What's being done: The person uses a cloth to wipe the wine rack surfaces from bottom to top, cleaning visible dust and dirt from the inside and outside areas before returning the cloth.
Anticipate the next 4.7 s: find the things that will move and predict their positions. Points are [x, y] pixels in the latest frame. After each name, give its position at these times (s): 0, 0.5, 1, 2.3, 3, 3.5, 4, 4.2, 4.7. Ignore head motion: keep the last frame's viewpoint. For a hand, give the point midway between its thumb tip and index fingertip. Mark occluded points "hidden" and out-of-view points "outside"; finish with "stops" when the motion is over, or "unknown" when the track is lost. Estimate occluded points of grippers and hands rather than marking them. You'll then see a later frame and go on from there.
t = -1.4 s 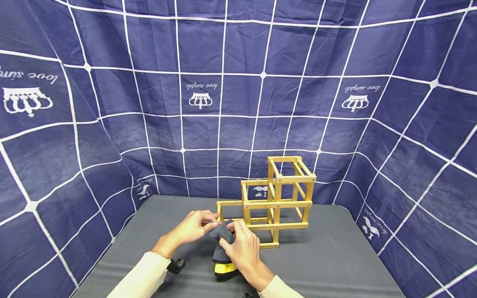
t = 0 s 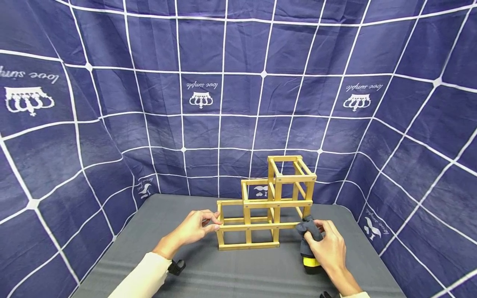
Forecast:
gray and yellow cloth: [308, 241] [290, 239] [253, 231] [251, 233] [288, 229] [281, 230] stops
right hand: [310, 231] [292, 231] [257, 219] [253, 218] [293, 221] [285, 218] [276, 221] [276, 221] [277, 216]

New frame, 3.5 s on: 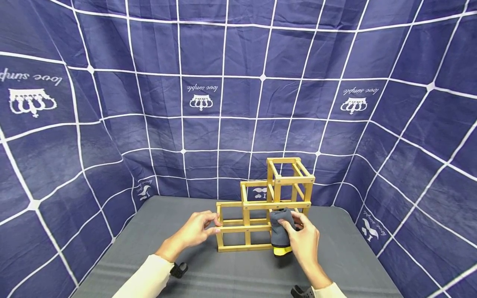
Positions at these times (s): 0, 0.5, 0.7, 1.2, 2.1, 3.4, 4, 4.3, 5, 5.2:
gray and yellow cloth: [280, 231] [276, 231] [278, 235] [277, 233] [319, 227] [303, 241] [306, 232] [309, 230] [289, 219] [274, 218]
right hand: [284, 219] [275, 222] [275, 222] [276, 217] [327, 218] [304, 229] [307, 217] [315, 219] [298, 209] [281, 208]

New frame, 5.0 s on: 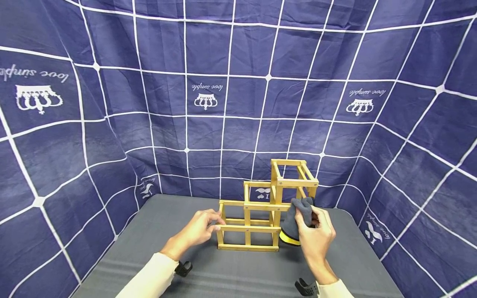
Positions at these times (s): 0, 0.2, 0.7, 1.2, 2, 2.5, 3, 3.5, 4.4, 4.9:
gray and yellow cloth: [294, 220] [279, 219] [246, 219] [259, 219] [304, 218] [280, 211] [283, 219] [293, 215] [320, 211] [316, 225]
right hand: [302, 211] [285, 210] [247, 209] [266, 212] [312, 208] [288, 196] [285, 202] [302, 202] [325, 196] [318, 208]

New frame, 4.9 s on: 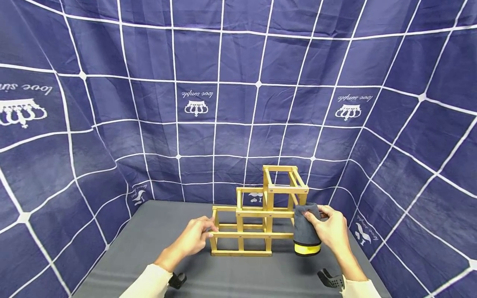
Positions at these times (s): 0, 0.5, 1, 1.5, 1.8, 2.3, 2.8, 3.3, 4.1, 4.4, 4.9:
gray and yellow cloth: [306, 230] [307, 220] [308, 222] [296, 210] [273, 209] [290, 207] [316, 212] [322, 228] [318, 242] [315, 243] [312, 246]
left hand: [210, 238] [211, 237] [214, 239] [213, 239] [214, 239] [215, 239] [215, 239] [233, 217] [227, 205] [244, 211] [271, 210]
right hand: [308, 213] [309, 201] [316, 204] [305, 194] [277, 193] [297, 191] [328, 196] [333, 211] [326, 224] [323, 226] [319, 229]

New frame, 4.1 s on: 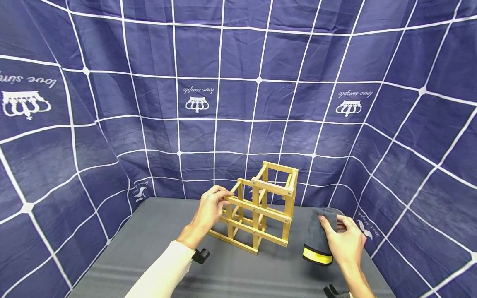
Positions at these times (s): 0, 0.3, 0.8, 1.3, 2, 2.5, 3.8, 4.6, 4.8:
gray and yellow cloth: [318, 237] [315, 238] [312, 241] [311, 243] [296, 240] [278, 246] [260, 247] [241, 253] [234, 248]
wooden wine rack: [258, 209] [256, 210] [256, 210] [257, 208] [251, 207] stops
left hand: [228, 200] [244, 205] [271, 204] [259, 205] [232, 202] [231, 216] [230, 218] [229, 215] [230, 214]
right hand: [326, 219] [323, 221] [319, 224] [317, 227] [297, 227] [275, 237] [258, 249] [238, 239] [234, 232]

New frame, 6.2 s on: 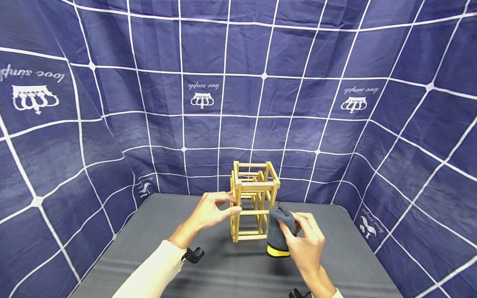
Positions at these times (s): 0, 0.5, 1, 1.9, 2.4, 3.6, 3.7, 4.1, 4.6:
gray and yellow cloth: [279, 231] [272, 245] [272, 246] [274, 226] [250, 227] [278, 199] [276, 201] [273, 228] [243, 230]
left hand: [237, 209] [236, 210] [235, 210] [236, 185] stops
right hand: [281, 221] [270, 232] [270, 231] [278, 216] [246, 216] [280, 188] [279, 190] [274, 217] [242, 218]

